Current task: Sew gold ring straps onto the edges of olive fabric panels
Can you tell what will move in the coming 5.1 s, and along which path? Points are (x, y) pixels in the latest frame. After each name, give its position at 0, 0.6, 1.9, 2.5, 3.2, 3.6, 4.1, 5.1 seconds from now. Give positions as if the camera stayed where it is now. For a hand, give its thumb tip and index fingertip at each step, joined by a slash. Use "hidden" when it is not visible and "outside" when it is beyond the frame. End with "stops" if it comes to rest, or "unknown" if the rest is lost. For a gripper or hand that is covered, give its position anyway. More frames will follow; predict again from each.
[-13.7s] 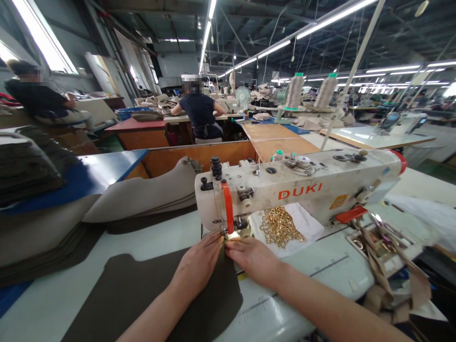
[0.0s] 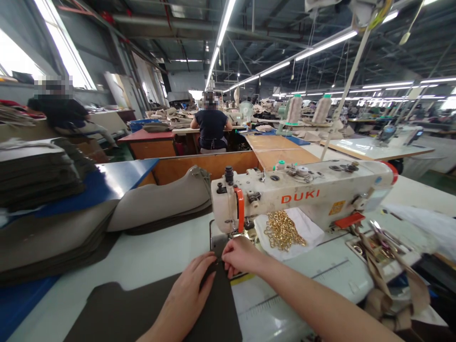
olive fabric panel: (157, 312) (156, 315) (161, 306) (160, 305) (157, 310) (155, 309) (177, 279) (176, 283)
olive strap with gold ring: (220, 258) (224, 256) (223, 261) (223, 263) (223, 259) (223, 259) (233, 246) (232, 244)
left hand: (211, 272)/(217, 260) (218, 261)/(223, 267) (220, 259)/(225, 264) (221, 260)/(226, 264) (214, 263)/(226, 263) (212, 263)/(226, 262) (226, 247)/(236, 249) (227, 243)/(235, 245)
right hand: (223, 262)/(222, 267) (228, 256)/(225, 262) (226, 296)/(224, 291) (226, 296)/(224, 290) (226, 286)/(222, 272) (228, 278)/(223, 273) (237, 264)/(236, 261) (238, 259)/(234, 257)

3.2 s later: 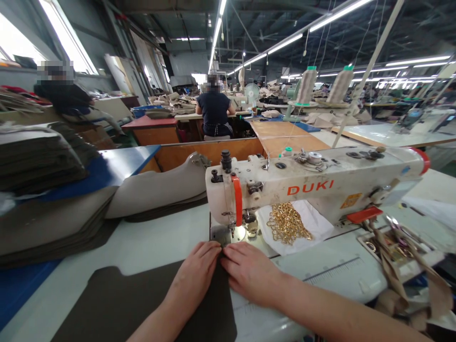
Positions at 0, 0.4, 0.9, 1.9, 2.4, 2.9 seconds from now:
olive fabric panel: (148, 303) (148, 302) (170, 274) (169, 278) (165, 282) (166, 278)
olive strap with gold ring: (222, 250) (221, 250) (232, 237) stops
left hand: (212, 254)/(225, 254) (210, 254)/(225, 253) (224, 239)/(236, 241) (226, 234)/(234, 236) (223, 247)/(232, 239) (221, 246)/(233, 238)
right hand: (225, 277)/(221, 263) (227, 270)/(222, 264) (236, 255)/(235, 252) (238, 250)/(234, 248) (236, 259)/(233, 255) (235, 256)/(233, 253)

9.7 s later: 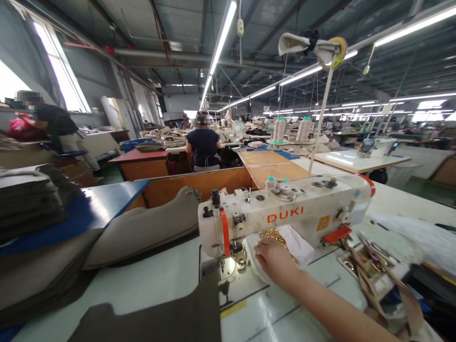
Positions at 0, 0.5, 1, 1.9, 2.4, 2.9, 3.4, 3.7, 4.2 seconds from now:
small gold ring: hidden hidden (243, 279) (204, 297) (202, 300) (200, 301) (198, 316) (198, 313) (202, 304)
short olive strap: hidden hidden hidden (199, 299) (198, 300) (194, 306) (201, 313) (199, 315) (203, 308)
right hand: (259, 256)/(257, 260) (264, 254)/(258, 256) (249, 284)/(243, 284) (205, 294)/(207, 292) (205, 299)/(201, 300) (200, 307)/(204, 302) (197, 333)/(201, 314) (207, 317)/(204, 319) (209, 308)/(209, 313)

